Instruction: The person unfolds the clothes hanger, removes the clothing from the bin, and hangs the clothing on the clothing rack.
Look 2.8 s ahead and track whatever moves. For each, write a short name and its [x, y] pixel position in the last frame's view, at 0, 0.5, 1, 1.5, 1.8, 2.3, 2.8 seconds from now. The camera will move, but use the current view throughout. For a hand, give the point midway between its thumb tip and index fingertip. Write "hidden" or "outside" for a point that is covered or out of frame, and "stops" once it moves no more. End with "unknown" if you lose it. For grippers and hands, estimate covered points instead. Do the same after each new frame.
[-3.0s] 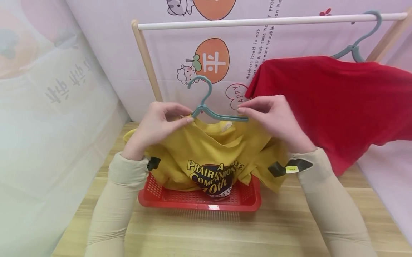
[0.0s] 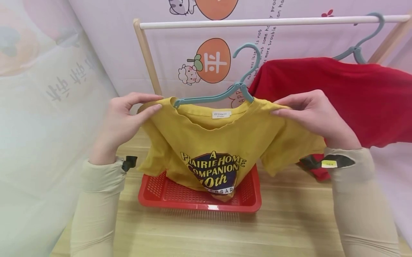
yellow printed T-shirt: [218, 146] [217, 149] [211, 144] [205, 139] [207, 138] [208, 144] [210, 146]
teal plastic clothes hanger: [240, 85] [234, 88] [218, 81] [199, 74] [195, 74] [211, 83] [216, 84]
left hand: [165, 103] [181, 112] [168, 107] [153, 104] [150, 105] [165, 108] [169, 110]
right hand: [277, 108] [272, 110] [290, 106] [316, 110] [314, 114] [295, 102] [281, 112]

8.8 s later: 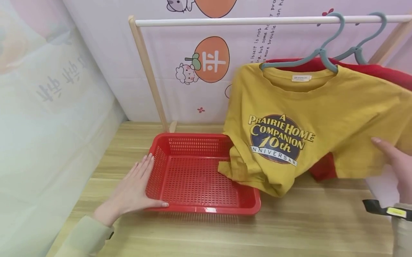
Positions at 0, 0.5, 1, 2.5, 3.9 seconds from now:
yellow printed T-shirt: hidden [284, 121] [284, 122] [308, 118] hidden

